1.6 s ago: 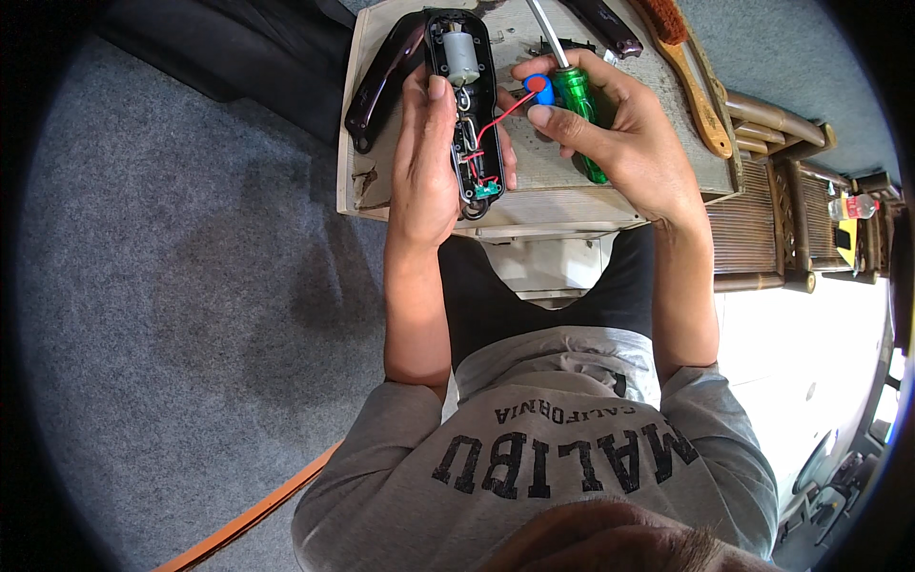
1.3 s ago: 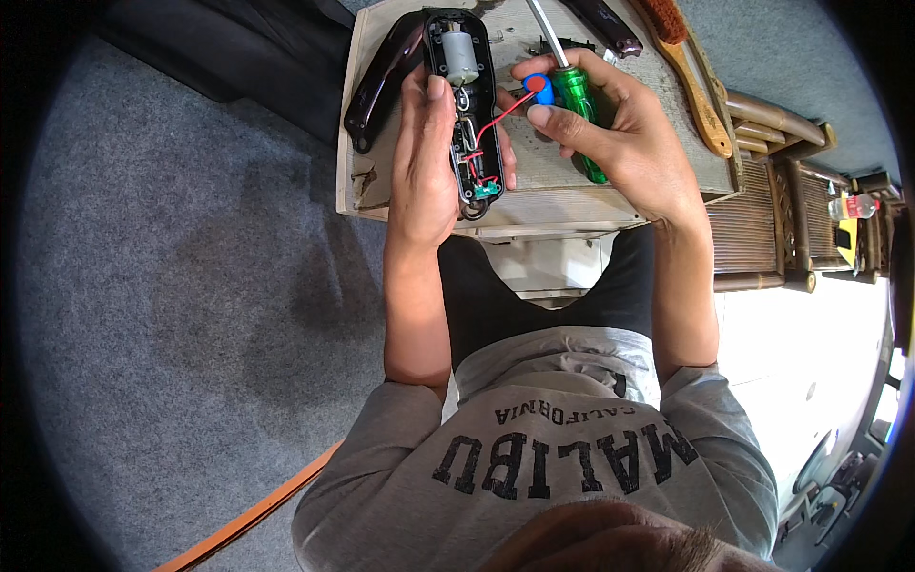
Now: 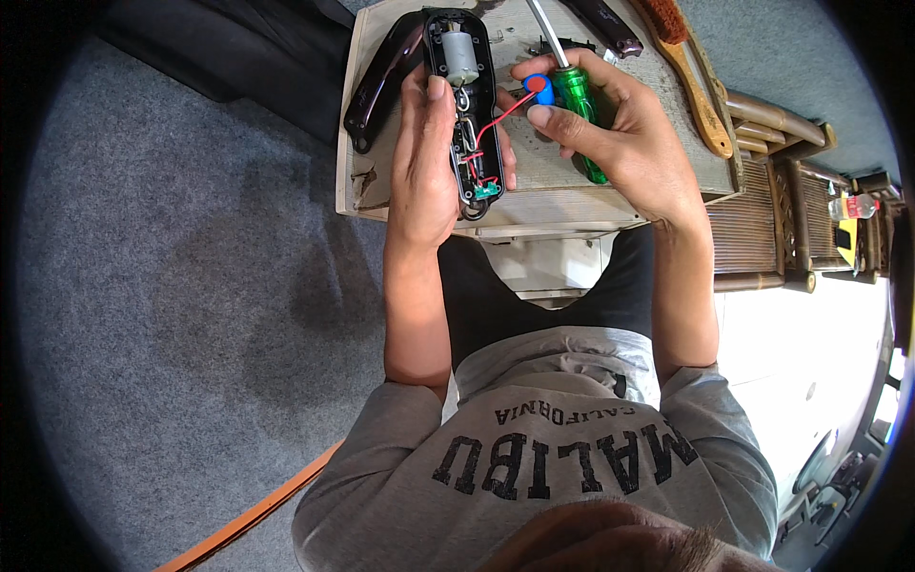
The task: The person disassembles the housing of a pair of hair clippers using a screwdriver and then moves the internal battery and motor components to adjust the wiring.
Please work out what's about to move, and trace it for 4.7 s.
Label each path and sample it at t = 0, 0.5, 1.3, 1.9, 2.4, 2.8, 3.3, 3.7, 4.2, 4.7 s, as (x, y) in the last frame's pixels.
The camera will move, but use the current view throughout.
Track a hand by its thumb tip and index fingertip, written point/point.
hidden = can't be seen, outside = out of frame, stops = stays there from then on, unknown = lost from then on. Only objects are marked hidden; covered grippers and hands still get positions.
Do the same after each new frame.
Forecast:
blue cylindrical battery: (539, 90) (539, 90) (538, 91) (522, 128) (516, 147) (504, 134) (495, 136) (487, 132) (484, 124) (484, 125)
green-handled screwdriver: (569, 82) (569, 82) (568, 79) (565, 98) (550, 106) (548, 103) (546, 113) (538, 125) (534, 125) (533, 132)
right hand: (531, 120)/(524, 82) (533, 121)/(523, 82) (528, 117)/(526, 82) (506, 115)/(516, 90) (497, 102)/(520, 87) (489, 102)/(507, 92) (489, 101)/(495, 93) (486, 128)/(493, 102) (484, 141)/(489, 99) (490, 147)/(489, 94)

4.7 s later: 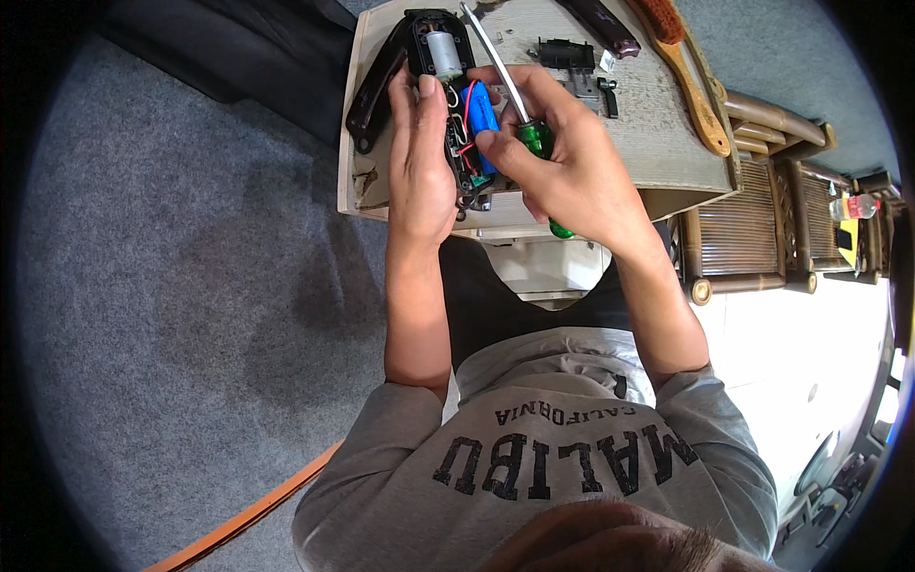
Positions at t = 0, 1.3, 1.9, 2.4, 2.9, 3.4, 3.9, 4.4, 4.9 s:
left hand: (423, 81)/(445, 58) (421, 77)/(457, 67) (426, 76)/(450, 57) (416, 78)/(449, 64) (414, 79)/(450, 71) (414, 77)/(452, 76) (413, 79)/(454, 73) (404, 83)/(448, 80) (411, 82)/(449, 85)
right hand: (487, 147)/(486, 94) (482, 174)/(488, 74) (480, 165)/(484, 71) (491, 176)/(486, 83) (487, 185)/(484, 86) (480, 190)/(487, 94) (477, 192)/(483, 99) (478, 198)/(480, 123) (477, 192)/(476, 127)

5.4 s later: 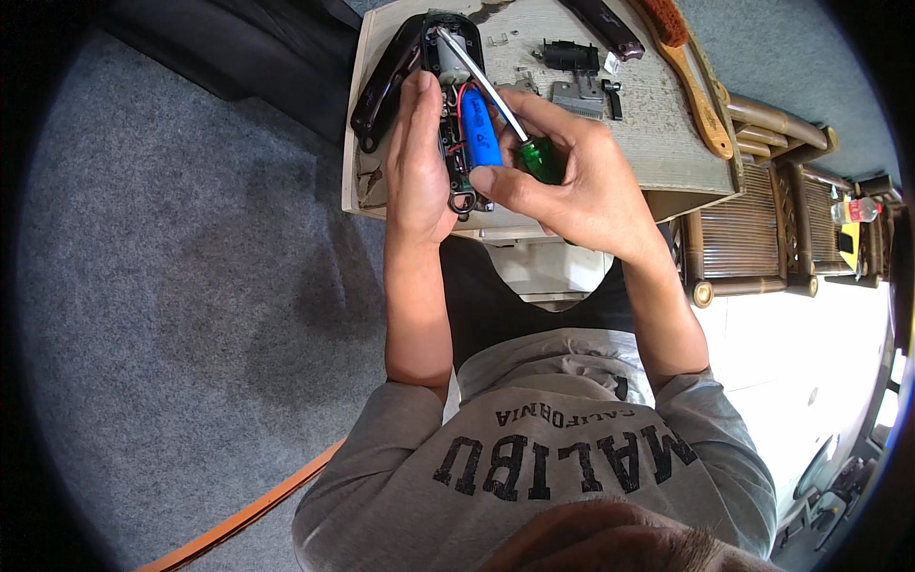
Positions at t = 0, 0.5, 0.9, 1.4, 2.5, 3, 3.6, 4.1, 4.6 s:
green-handled screwdriver: (530, 147) (530, 146) (529, 143) (532, 142) (532, 133) (531, 121) (529, 122) (533, 124) (539, 136)
left hand: (420, 83)/(456, 84) (419, 82)/(458, 83) (418, 83)/(460, 76) (421, 81)/(463, 74) (430, 76)/(464, 68) (435, 78)/(462, 60) (435, 80)/(464, 57) (430, 79)/(467, 59) (421, 79)/(478, 74)
right hand: (484, 187)/(486, 111) (488, 187)/(489, 101) (486, 182)/(486, 95) (478, 171)/(489, 101) (478, 123)/(514, 89) (492, 108)/(510, 93) (486, 107)/(502, 91) (485, 113)/(492, 88) (492, 180)/(484, 100)

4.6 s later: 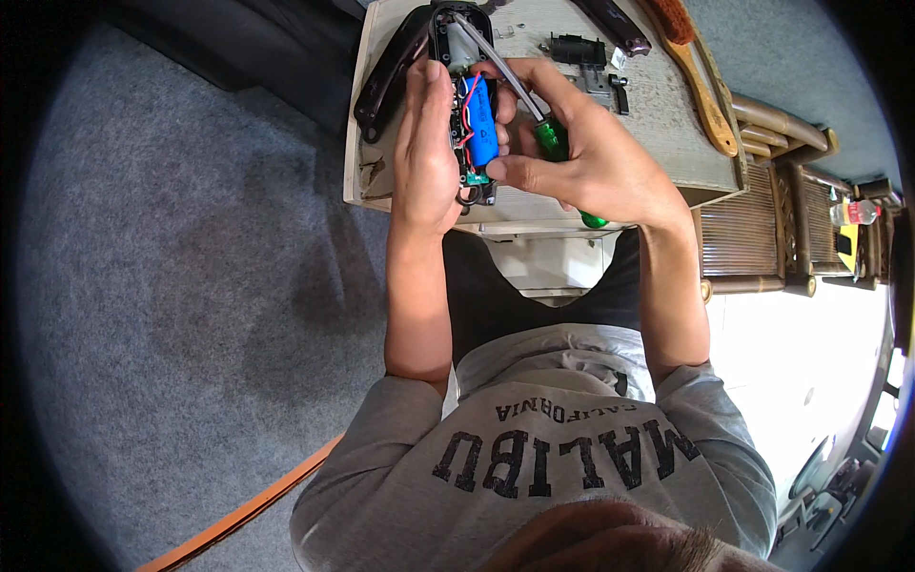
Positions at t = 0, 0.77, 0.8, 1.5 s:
green-handled screwdriver: (546, 129) (560, 116) (560, 116) (563, 125)
left hand: (426, 69)/(484, 66) (433, 68)/(478, 64) (434, 69)/(477, 63) (405, 67)/(467, 72)
right hand: (498, 173)/(491, 92) (499, 109)/(513, 68) (499, 109)/(515, 67) (503, 125)/(509, 92)

